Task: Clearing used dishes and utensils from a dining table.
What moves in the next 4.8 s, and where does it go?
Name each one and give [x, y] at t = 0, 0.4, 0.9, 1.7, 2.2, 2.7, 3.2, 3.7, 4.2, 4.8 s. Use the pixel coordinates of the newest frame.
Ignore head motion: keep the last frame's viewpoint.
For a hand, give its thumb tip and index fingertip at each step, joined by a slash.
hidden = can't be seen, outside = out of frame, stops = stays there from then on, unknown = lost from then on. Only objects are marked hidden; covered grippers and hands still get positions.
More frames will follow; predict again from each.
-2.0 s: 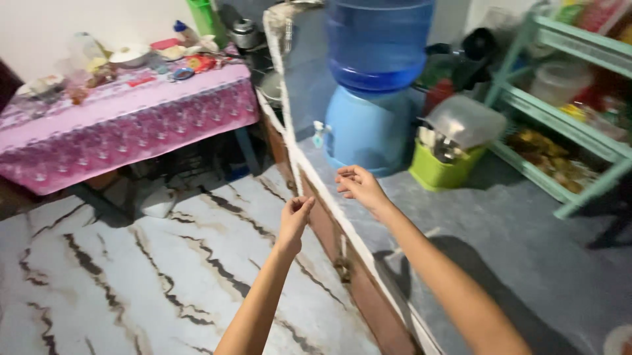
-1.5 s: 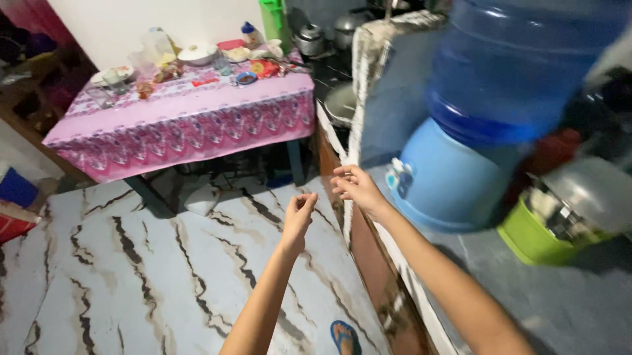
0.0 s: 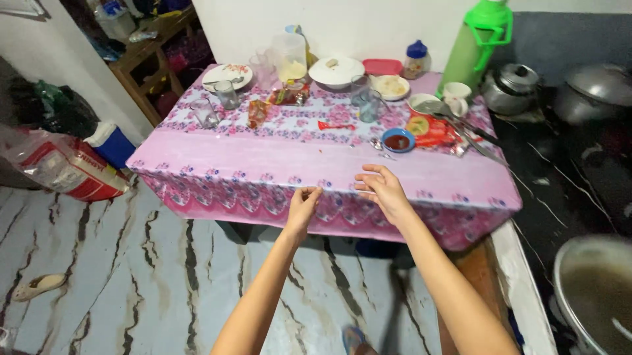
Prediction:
white plate with red flower pattern: [227, 77] [227, 77] [227, 77] [227, 77] [235, 89] [237, 89] [232, 73] [241, 57] [276, 51] [336, 64]
metal spoon: [225, 81] [225, 81] [225, 81] [225, 81] [232, 90] [234, 91] [229, 73] [237, 58] [272, 52] [332, 64]
left hand: [320, 189]/[316, 191] [291, 148]/[289, 153] [265, 118]/[262, 121] [212, 96]/[210, 99] [216, 103]/[215, 108] [216, 105]/[218, 107] [209, 86]/[213, 90] [216, 68]/[220, 73] [247, 63]/[254, 68] [299, 65]/[309, 71]
right hand: [366, 177]/[364, 169] [326, 127]/[324, 123] [291, 88]/[289, 86] [258, 95]/[260, 97] [255, 97]/[261, 100] [255, 97]/[258, 95] [251, 79]/[255, 78] [262, 63]/[265, 62] [297, 57]/[299, 56] [368, 79]/[368, 77]

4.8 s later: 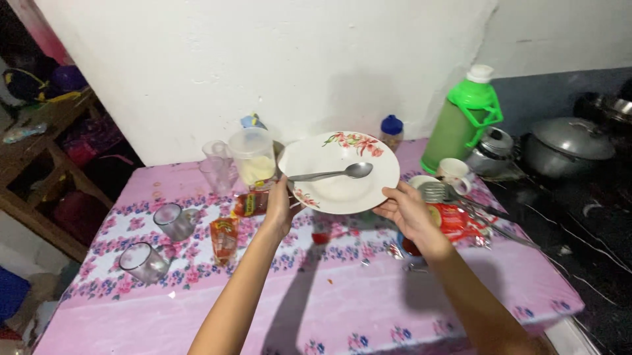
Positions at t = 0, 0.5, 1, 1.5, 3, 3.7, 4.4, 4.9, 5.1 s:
white plate with red flower pattern: [339, 173] [429, 205] [489, 237] [574, 297] hidden hidden hidden hidden hidden
metal spoon: [335, 174] [417, 204] [474, 231] [555, 286] hidden hidden hidden hidden hidden
left hand: [285, 176]/[299, 181] [355, 193]/[368, 200] [412, 202]/[424, 210] [478, 234]/[494, 243] outside unknown
right hand: [386, 189]/[381, 182] [486, 232]/[475, 222] [557, 283]/[546, 266] outside unknown

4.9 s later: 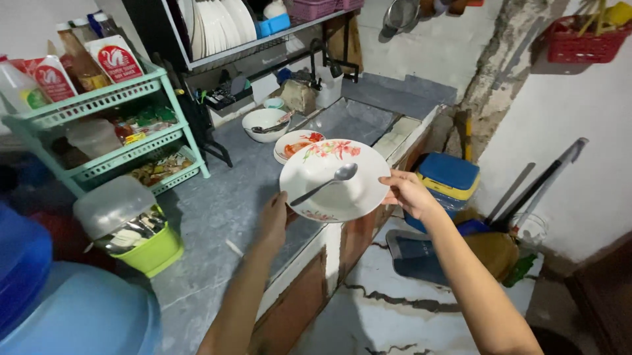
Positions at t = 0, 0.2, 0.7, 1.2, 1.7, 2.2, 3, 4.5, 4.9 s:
white plate with red flower pattern: [335, 180] [341, 167] [345, 141] [344, 135] [341, 138] [330, 131] stops
metal spoon: [328, 182] [334, 172] [338, 148] [339, 143] [336, 150] [325, 147] [323, 143] [319, 109] [318, 96]
left hand: [284, 192]/[291, 193] [295, 180]/[300, 183] [310, 157]/[313, 157] [315, 152]/[317, 151] [317, 164]/[315, 164] [312, 159]/[308, 159] [310, 155]/[307, 157] [319, 151]/[311, 151] [317, 137]/[310, 137]
right hand: [382, 179]/[375, 178] [382, 164]/[376, 165] [377, 139]/[374, 141] [373, 135]/[371, 135] [357, 131]/[354, 127] [332, 146]/[326, 145] [321, 148]/[320, 150] [333, 115]/[331, 113] [328, 103]/[325, 104]

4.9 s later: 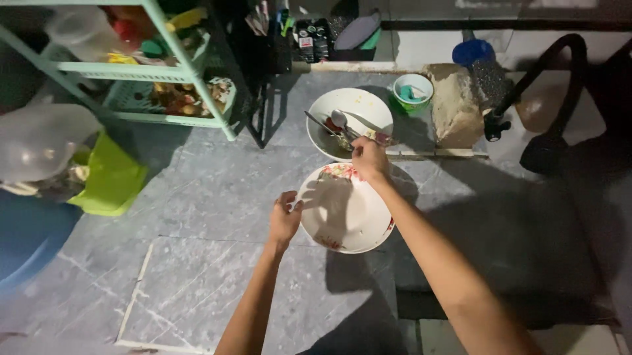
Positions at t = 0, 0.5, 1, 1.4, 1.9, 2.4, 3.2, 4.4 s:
left hand: [300, 202]/[294, 193] [221, 227]/[211, 217] [69, 319]/[59, 308] outside outside outside outside outside
right hand: [356, 150]/[353, 146] [253, 164]/[248, 160] [108, 258]/[104, 254] outside outside outside outside outside

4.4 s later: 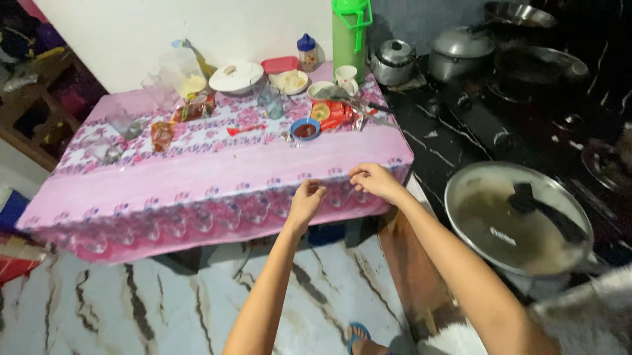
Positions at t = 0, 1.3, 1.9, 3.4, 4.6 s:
pair of slotted spatulas: [349, 99] [349, 99] [333, 106] [333, 98] [376, 58]
left hand: [323, 191]/[320, 184] [330, 118]/[333, 120] [345, 118]/[350, 120] [342, 107]/[345, 110] [379, 70]/[384, 75]
right hand: [355, 180]/[349, 179] [360, 126]/[361, 122] [352, 127]/[355, 116] [352, 115]/[353, 108] [385, 101]/[386, 97]

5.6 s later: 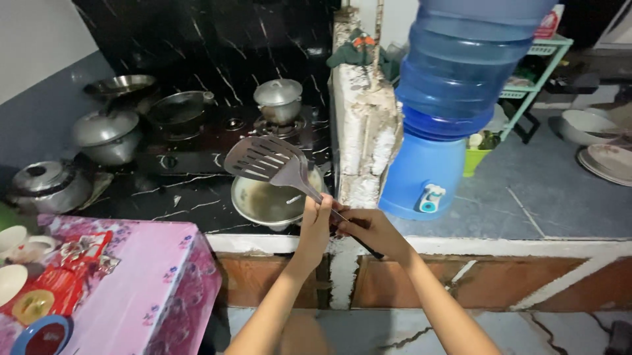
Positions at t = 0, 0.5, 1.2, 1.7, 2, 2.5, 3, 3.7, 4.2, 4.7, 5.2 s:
pair of slotted spatulas: [300, 182] [365, 176] [516, 147] outside outside outside outside [625, 100] [601, 114] [587, 118] [613, 110]
left hand: [326, 198]/[331, 201] [390, 191]/[393, 194] [533, 170]/[531, 180] outside outside outside outside [619, 123]/[611, 120] [604, 134]/[594, 133] [615, 132]/[604, 132] [625, 126]/[614, 125]
right hand: [343, 226]/[336, 226] [402, 220]/[395, 218] [541, 194]/[533, 193] outside outside outside outside outside [617, 131]/[622, 138] [606, 136]/[611, 128] [624, 126]/[628, 112]

